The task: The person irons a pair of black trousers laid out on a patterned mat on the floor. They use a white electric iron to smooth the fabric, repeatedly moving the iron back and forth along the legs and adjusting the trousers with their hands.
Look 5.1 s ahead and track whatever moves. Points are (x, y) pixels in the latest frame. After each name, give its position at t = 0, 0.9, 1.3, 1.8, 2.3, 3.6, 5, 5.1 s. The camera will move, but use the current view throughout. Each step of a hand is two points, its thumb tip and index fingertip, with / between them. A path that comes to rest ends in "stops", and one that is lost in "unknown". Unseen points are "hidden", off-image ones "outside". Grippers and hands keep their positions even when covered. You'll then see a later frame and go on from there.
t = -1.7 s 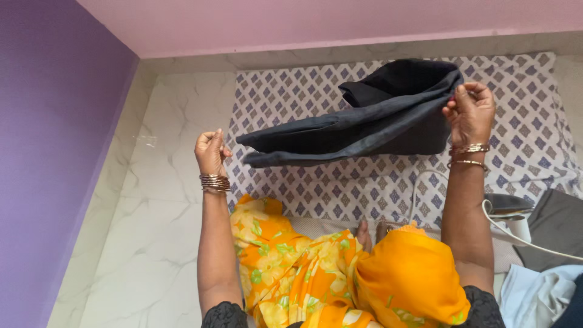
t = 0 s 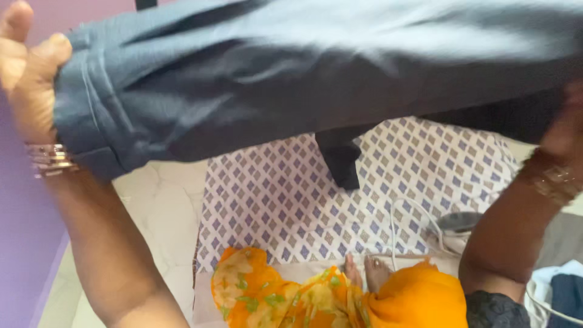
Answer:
black trousers: (310, 77) (336, 207) (329, 183) (324, 107) (331, 186) (326, 179) (334, 205) (335, 201)
left hand: (87, 74)/(60, 44) (224, 213)/(225, 215) (201, 177)/(202, 177) (180, 113)/(183, 113) (248, 244)/(240, 246) (245, 235)/(233, 235) (278, 248)/(285, 241) (280, 262)/(288, 257)

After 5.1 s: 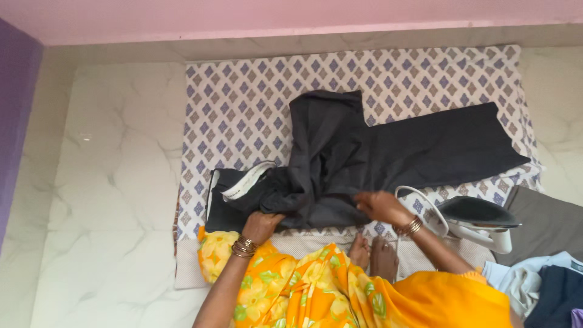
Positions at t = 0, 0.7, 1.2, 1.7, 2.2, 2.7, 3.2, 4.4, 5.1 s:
black trousers: (337, 162) (338, 156) (318, 113) (322, 133) (332, 139) (316, 133) (331, 125) (334, 119) (334, 119)
white electric iron: (475, 221) (475, 221) (475, 221) (475, 221) (475, 221) (475, 221) (475, 221) outside (406, 156)
left hand: (276, 222)/(284, 216) (248, 168)/(225, 152) (194, 90)/(181, 84) (224, 172)/(204, 178) (205, 176)/(192, 183) (189, 178)/(192, 191) (207, 189)/(202, 191) (259, 170)/(256, 162) (342, 199)/(348, 196)
right hand: (359, 205)/(355, 196) (345, 105)/(345, 97) (480, 74)/(486, 62) (343, 206)/(341, 193) (346, 226)/(340, 210) (470, 165)/(460, 156) (574, 156)/(571, 151) outside (407, 159)/(409, 156)

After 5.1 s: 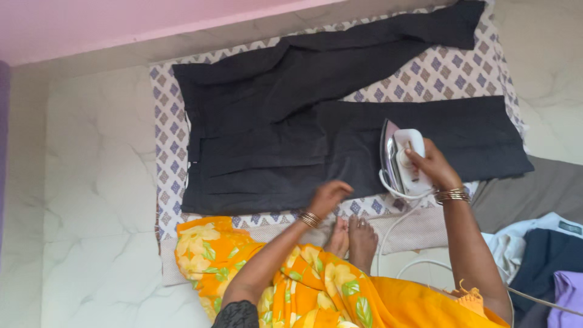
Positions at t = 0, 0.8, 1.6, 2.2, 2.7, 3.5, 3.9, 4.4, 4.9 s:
black trousers: (305, 118) (321, 116) (322, 111) stops
white electric iron: (404, 159) (484, 147) (432, 147) (498, 146) (513, 147) (465, 120) (489, 161) (448, 153) (432, 148)
left hand: (338, 194)/(345, 191) (203, 162)/(182, 171) (250, 167)/(238, 151) (244, 169)/(231, 156) (243, 168)/(231, 155) (240, 169)/(228, 155) (241, 167)/(228, 153) (239, 172)/(227, 158) (239, 174)/(227, 161)
right hand: (407, 152)/(410, 147) (478, 149)/(509, 138) (431, 152)/(453, 134) (495, 148)/(528, 136) (514, 149)/(550, 140) (460, 125)/(487, 110) (484, 165)/(516, 157) (452, 160)/(474, 140) (437, 152)/(457, 132)

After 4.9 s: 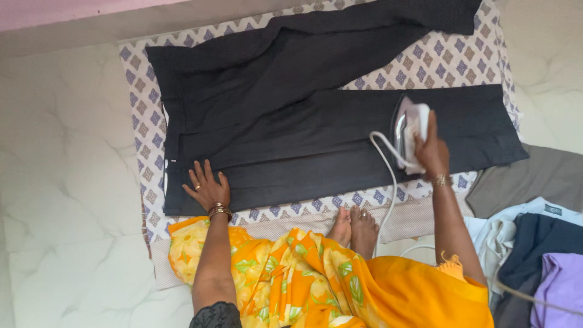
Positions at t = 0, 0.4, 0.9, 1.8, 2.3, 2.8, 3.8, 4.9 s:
white electric iron: (411, 133) (392, 130) (350, 174) (468, 105) (492, 128) (493, 135) (389, 122) (330, 170)
left hand: (220, 173)/(205, 160) (219, 178)/(203, 166) (220, 174)/(205, 161) (222, 164)/(209, 152) (223, 163)/(209, 150) (222, 162)/(209, 150) (217, 169)/(202, 157) (213, 179)/(197, 167)
right hand: (416, 134)/(435, 112) (399, 132)/(412, 107) (363, 179)/(359, 154) (470, 105)/(505, 96) (490, 129)/(529, 128) (490, 137)/(529, 134) (396, 128)/(409, 102) (345, 173)/(339, 146)

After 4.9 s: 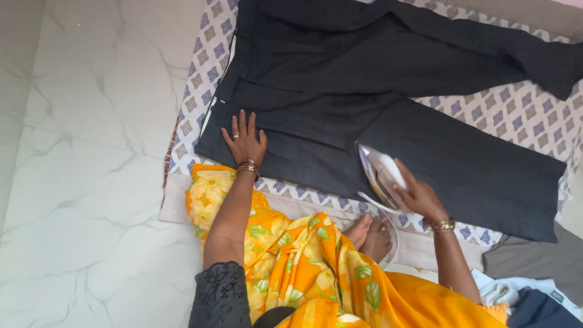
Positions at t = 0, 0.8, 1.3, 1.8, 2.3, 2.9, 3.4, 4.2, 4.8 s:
black trousers: (364, 100) (364, 100) (371, 98) (375, 81) (367, 81) (367, 81) (367, 81) (331, 107) (329, 103)
white electric iron: (382, 175) (383, 179) (384, 179) (381, 179) (369, 162) (364, 131) (428, 152) (329, 187) (287, 174)
left hand: (262, 132)/(252, 113) (308, 89)/(302, 72) (257, 20)/(217, 4) (230, 15)/outside (278, 135)/(269, 113) (275, 134)/(266, 112) (277, 132)/(268, 111) (190, 142)/(178, 139) (209, 148)/(206, 146)
right hand: (396, 185)/(402, 157) (392, 194)/(400, 169) (395, 198)/(402, 173) (392, 201)/(402, 176) (378, 178)/(384, 153) (368, 136)/(384, 112) (433, 156)/(460, 141) (342, 198)/(331, 176) (303, 184)/(293, 161)

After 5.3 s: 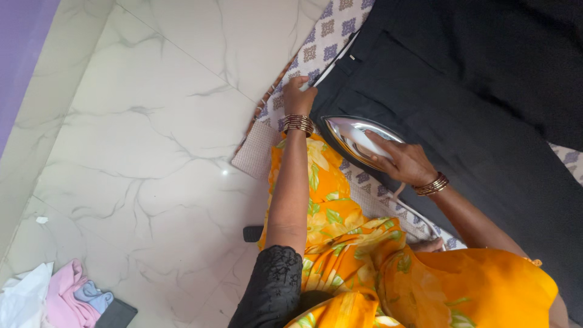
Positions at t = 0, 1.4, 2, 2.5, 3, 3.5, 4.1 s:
black trousers: (469, 109) (484, 123) (476, 128) stops
white electric iron: (363, 140) (434, 128) (516, 221) (550, 281) (570, 311) outside outside
left hand: (313, 89)/(305, 79) (322, 82)/(309, 70) (376, 116)/(384, 98) (390, 141)/(399, 119) (394, 139)/(404, 120) (398, 136)/(407, 117) (404, 135)/(416, 116)
right hand: (373, 159)/(370, 130) (442, 133)/(470, 115) (524, 225)/(560, 225) (558, 285)/outside outside outside outside

